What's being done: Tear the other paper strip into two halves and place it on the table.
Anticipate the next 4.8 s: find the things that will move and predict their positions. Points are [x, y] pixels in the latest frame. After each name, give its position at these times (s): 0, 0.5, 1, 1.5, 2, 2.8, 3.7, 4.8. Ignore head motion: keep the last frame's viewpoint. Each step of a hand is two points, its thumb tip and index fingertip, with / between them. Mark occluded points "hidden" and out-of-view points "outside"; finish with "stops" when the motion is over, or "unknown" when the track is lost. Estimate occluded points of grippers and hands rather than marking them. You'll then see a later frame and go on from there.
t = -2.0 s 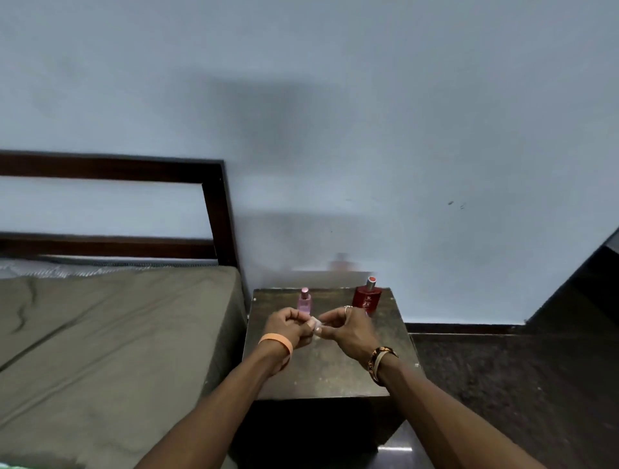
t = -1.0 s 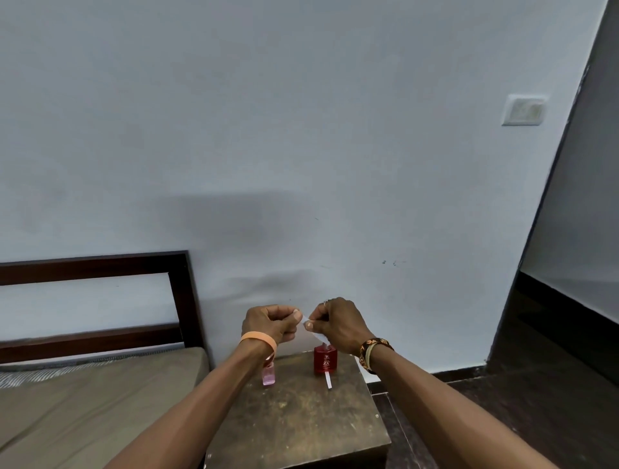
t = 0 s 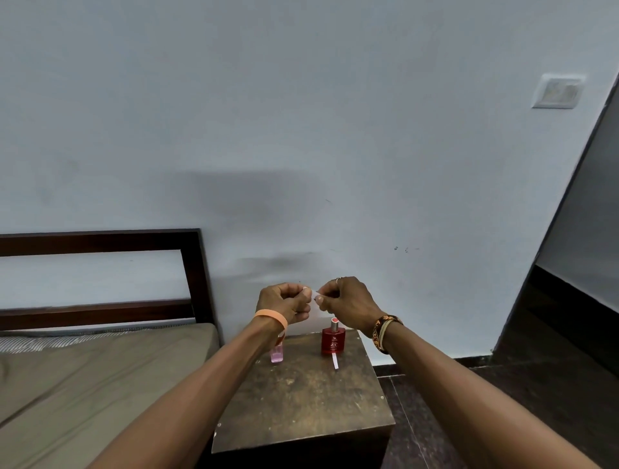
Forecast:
short white paper strip: [315, 295] [313, 301] [322, 316] hidden hidden hidden [260, 407] [302, 377]
long white paper strip: [315, 295] [314, 301] [323, 316] hidden hidden [258, 404] [252, 431] [247, 421]
left hand: [309, 292]/[307, 291] [303, 296]/[299, 294] [305, 304]/[305, 301] [301, 313]/[302, 311] [280, 322]/[280, 323] [239, 380]/[236, 378] [242, 394]/[243, 389] [300, 362]/[298, 363]
right hand: [315, 298]/[318, 304] [313, 312]/[321, 314] [311, 310]/[315, 314] [302, 313]/[305, 315] [284, 316]/[284, 323] [246, 373]/[247, 378] [254, 394]/[252, 401] [293, 374]/[302, 352]

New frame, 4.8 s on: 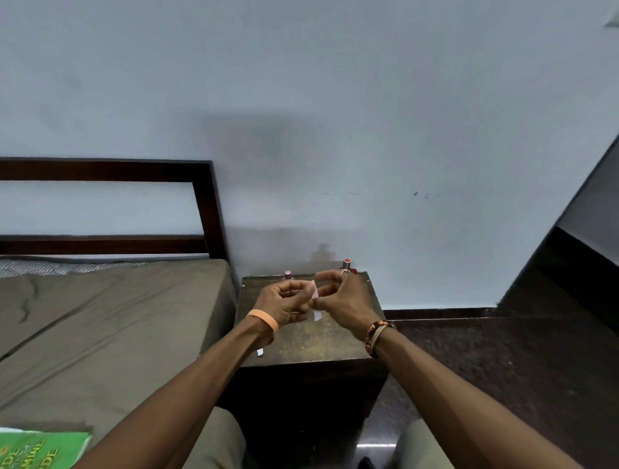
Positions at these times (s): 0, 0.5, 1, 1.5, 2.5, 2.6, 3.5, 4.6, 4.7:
short white paper strip: [316, 302] [309, 292] [301, 297] [304, 300] [314, 308] [315, 309] [320, 334] stops
left hand: [314, 287]/[312, 289] [296, 298]/[295, 290] [293, 298]/[291, 293] [293, 304]/[292, 300] [299, 334]/[302, 334] [295, 325]/[297, 325] [320, 321]/[317, 319] [309, 316]/[308, 310] [300, 307]/[298, 301]
right hand: [307, 298]/[316, 279] [316, 304]/[311, 265] [313, 293]/[311, 287] [311, 304]/[308, 294] [313, 304]/[316, 298] [314, 304]/[318, 299] [319, 336]/[324, 331] [334, 327]/[339, 329] [332, 323]/[336, 321]

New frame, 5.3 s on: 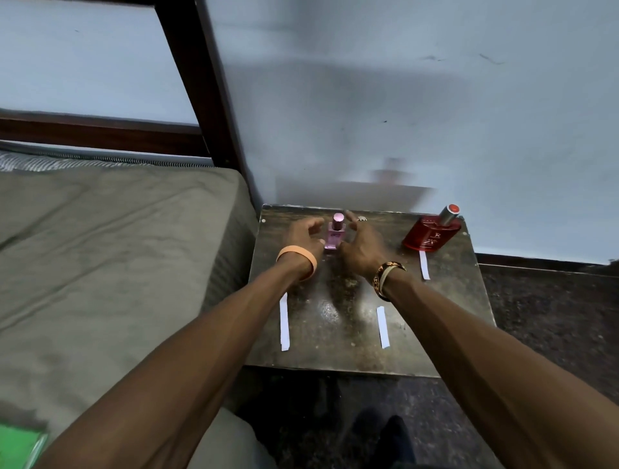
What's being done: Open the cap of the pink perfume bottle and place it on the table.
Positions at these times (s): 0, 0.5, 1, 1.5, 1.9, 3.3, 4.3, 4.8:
pink perfume bottle: [335, 238] [397, 272] [487, 336] [485, 336] [479, 336] [478, 339] [472, 337] [469, 336]
small pink perfume cap: [339, 219] [408, 260] [504, 328] [500, 331] [501, 332] [500, 327] [459, 282] [336, 261]
left hand: [319, 245]/[321, 222] [383, 280]/[398, 257] [496, 344]/[506, 330] [485, 333]/[500, 315] [494, 330]/[499, 315] [498, 334]/[508, 311] [431, 299]/[455, 274] [333, 273]/[337, 252]
right hand: [336, 245]/[339, 216] [398, 276]/[396, 263] [487, 334]/[485, 329] [487, 336]/[479, 333] [484, 341]/[477, 333] [484, 345]/[479, 333] [463, 285]/[456, 268] [348, 271]/[335, 251]

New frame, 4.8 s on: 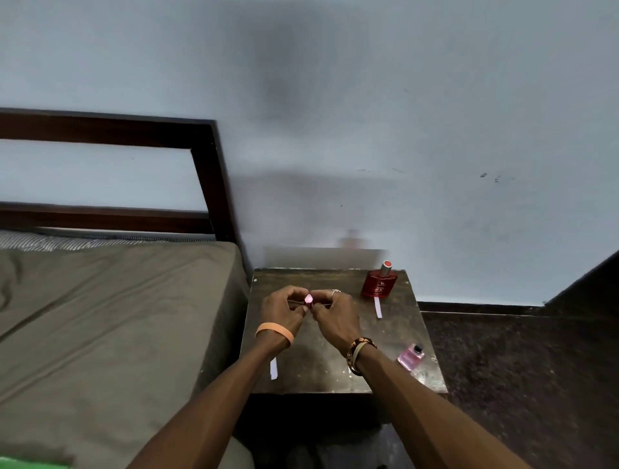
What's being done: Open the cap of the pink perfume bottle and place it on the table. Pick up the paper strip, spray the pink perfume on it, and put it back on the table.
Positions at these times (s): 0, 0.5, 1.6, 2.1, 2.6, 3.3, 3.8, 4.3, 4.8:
short white paper strip: [349, 353] [349, 353] hidden [351, 359] [350, 363] [364, 343] [378, 339] [371, 307] [387, 254]
pink perfume bottle: [409, 359] [409, 359] [409, 359] [409, 359] [409, 359] [409, 359] [412, 353] [397, 329] [464, 308]
small pink perfume cap: [309, 300] [275, 312] hidden [264, 310] stops
left hand: [307, 309]/[309, 294] [273, 322]/[276, 308] [276, 308]/[277, 298] [354, 347]/[347, 350] [348, 346]/[349, 345] [364, 325]/[365, 327] [377, 322]/[378, 322] [376, 289]/[374, 286] [396, 229]/[386, 224]
right hand: [317, 307]/[308, 294] [278, 321]/[271, 310] [315, 318]/[312, 307] [356, 360]/[358, 362] [353, 360]/[359, 360] [372, 334]/[376, 331] [407, 359]/[414, 338] [396, 326]/[407, 310] [465, 293]/[478, 241]

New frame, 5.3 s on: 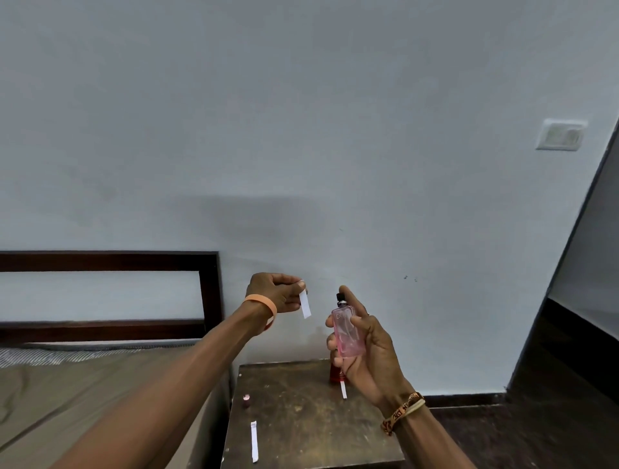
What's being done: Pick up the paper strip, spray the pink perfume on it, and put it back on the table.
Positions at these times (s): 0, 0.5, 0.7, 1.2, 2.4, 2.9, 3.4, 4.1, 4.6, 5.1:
short white paper strip: [305, 304] [310, 304] [312, 303] [308, 308] [309, 311] [311, 312] [307, 316] [304, 384] [330, 439] [354, 432]
pink perfume bottle: [347, 331] [344, 315] [327, 320] [320, 329] [321, 337] [319, 318] [319, 341] [329, 357] [343, 419] [365, 415]
left hand: [302, 287]/[299, 283] [308, 287]/[305, 285] [310, 289]/[307, 286] [307, 291]/[303, 288] [309, 298]/[306, 295] [309, 299]/[308, 296] [305, 301]/[303, 298] [312, 367]/[310, 365] [333, 424]/[333, 422] [356, 413]/[356, 414]
right hand: [348, 320]/[336, 291] [334, 317]/[334, 287] [324, 322]/[320, 288] [318, 325]/[311, 293] [320, 336]/[314, 303] [319, 319]/[313, 291] [316, 339]/[311, 310] [324, 361]/[321, 339] [334, 419]/[337, 408] [358, 410]/[361, 402]

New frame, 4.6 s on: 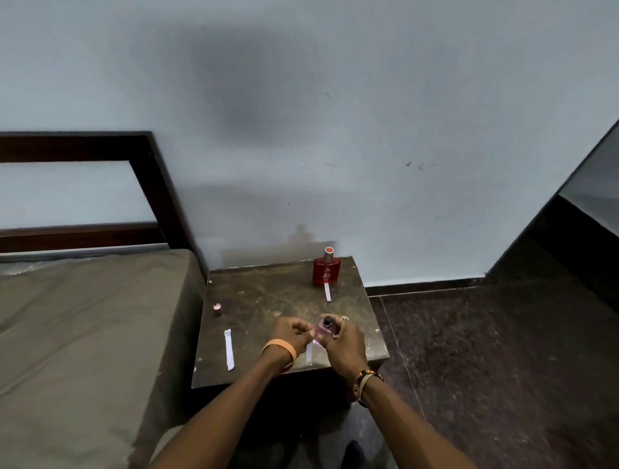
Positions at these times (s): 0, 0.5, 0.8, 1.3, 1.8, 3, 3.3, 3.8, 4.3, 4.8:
short white paper strip: [309, 353] [338, 337] [337, 341] [277, 323] [198, 322] [342, 308] [345, 320] [345, 328] [344, 333] [324, 323]
pink perfume bottle: [325, 331] [350, 319] [350, 321] [349, 326] stops
small pink perfume cap: [218, 308] [218, 308] [218, 308] [218, 308] [218, 308] [350, 289] [355, 302] [355, 310] [354, 314] hidden
left hand: [314, 337]/[314, 336] [340, 319]/[340, 320] [342, 322]/[339, 324] [276, 310]/[276, 309] [196, 309]/[195, 309] [343, 292]/[343, 291] [347, 305]/[347, 305] [347, 313]/[347, 312] [346, 319]/[345, 318] [326, 314]/[329, 306]
right hand: [314, 334]/[319, 321] [343, 317]/[346, 308] [343, 324]/[346, 312] [305, 296]/[307, 276] [216, 310]/[217, 294] [349, 294]/[346, 286] [355, 308]/[350, 294] [354, 319]/[350, 300] [351, 320]/[350, 305] [343, 292]/[341, 291]

